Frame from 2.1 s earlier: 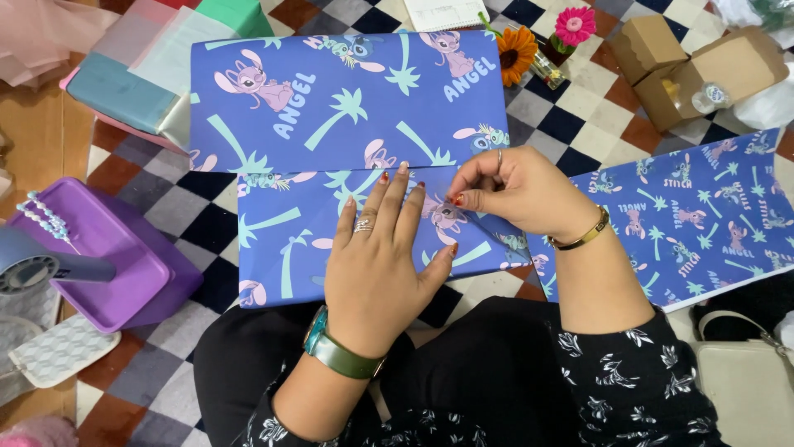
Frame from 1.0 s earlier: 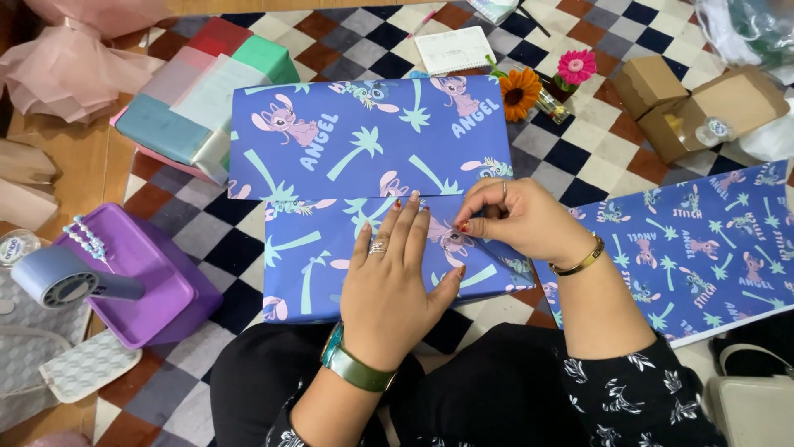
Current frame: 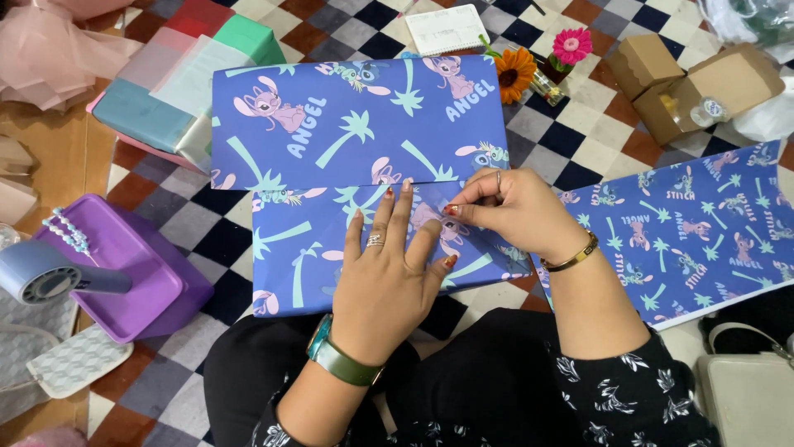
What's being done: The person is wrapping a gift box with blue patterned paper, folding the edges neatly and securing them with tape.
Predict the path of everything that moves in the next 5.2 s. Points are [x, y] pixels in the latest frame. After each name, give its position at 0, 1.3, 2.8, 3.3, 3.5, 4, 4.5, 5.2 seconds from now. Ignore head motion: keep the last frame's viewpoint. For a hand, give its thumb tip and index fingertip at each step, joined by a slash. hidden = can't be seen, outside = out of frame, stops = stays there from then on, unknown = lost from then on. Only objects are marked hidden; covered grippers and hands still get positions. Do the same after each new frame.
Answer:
left hand: [453, 256]/[434, 223] [457, 254]/[420, 206] [457, 250]/[432, 191] [458, 248]/[430, 186] [456, 249]/[429, 188] [456, 248]/[422, 183] [457, 249]/[416, 195] [454, 250]/[417, 198]
right hand: [448, 211]/[448, 214] [453, 207]/[445, 196] [455, 211]/[478, 181] [455, 212]/[478, 183] [454, 214]/[478, 186] [465, 222]/[475, 199] [477, 195]/[451, 185] [463, 203]/[439, 203]

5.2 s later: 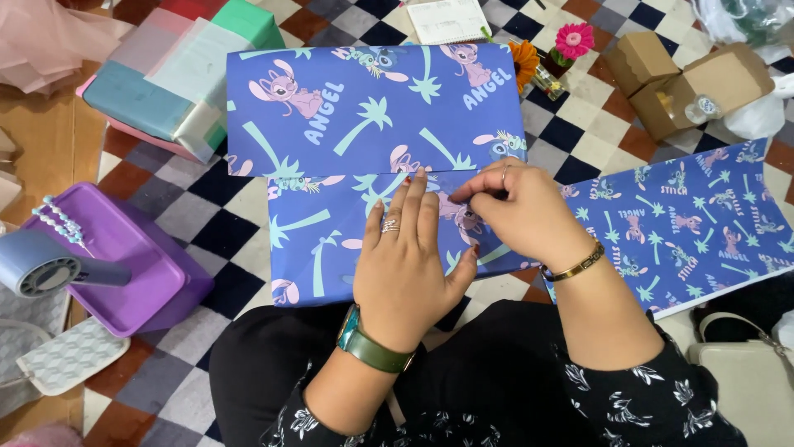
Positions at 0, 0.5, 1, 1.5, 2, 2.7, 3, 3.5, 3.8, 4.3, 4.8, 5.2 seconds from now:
left hand: [472, 246]/[434, 192] [473, 248]/[436, 193] [472, 245]/[436, 194] [464, 244]/[456, 179] [416, 194]/[425, 196] [442, 222]/[452, 194] [457, 236]/[455, 201] [458, 237]/[435, 199] [454, 237]/[435, 202] [451, 239]/[448, 203] [458, 241]/[463, 201] [458, 241]/[450, 192]
right hand: [478, 198]/[453, 197] [485, 198]/[463, 190] [472, 202]/[475, 186] [465, 208]/[478, 192] [462, 208]/[479, 205] [467, 203]/[482, 183] [473, 205]/[481, 188] [450, 185]/[449, 178] [454, 185]/[452, 181] [459, 182]/[455, 177] [476, 210]/[474, 171] [470, 212]/[472, 183]

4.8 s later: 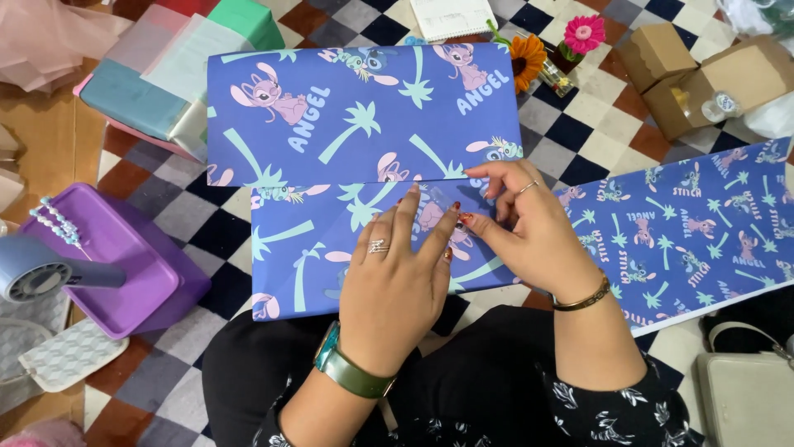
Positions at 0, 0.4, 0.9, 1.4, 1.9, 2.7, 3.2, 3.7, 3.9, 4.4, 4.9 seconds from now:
left hand: [446, 251]/[452, 209] [446, 251]/[439, 200] [443, 247]/[444, 204] [451, 245]/[431, 191] [455, 244]/[409, 180] [459, 243]/[418, 179] [455, 244]/[419, 186] [453, 246]/[444, 195] [451, 241]/[436, 190] [452, 238]/[428, 184] [454, 241]/[426, 185]
right hand: [468, 217]/[466, 176] [462, 219]/[464, 188] [455, 209]/[469, 188] [464, 216]/[463, 186] [473, 234]/[445, 199] [464, 210]/[481, 190] [468, 212]/[480, 197] [474, 201]/[493, 189] [456, 207]/[485, 189] [463, 210]/[487, 192] [475, 214]/[492, 192]

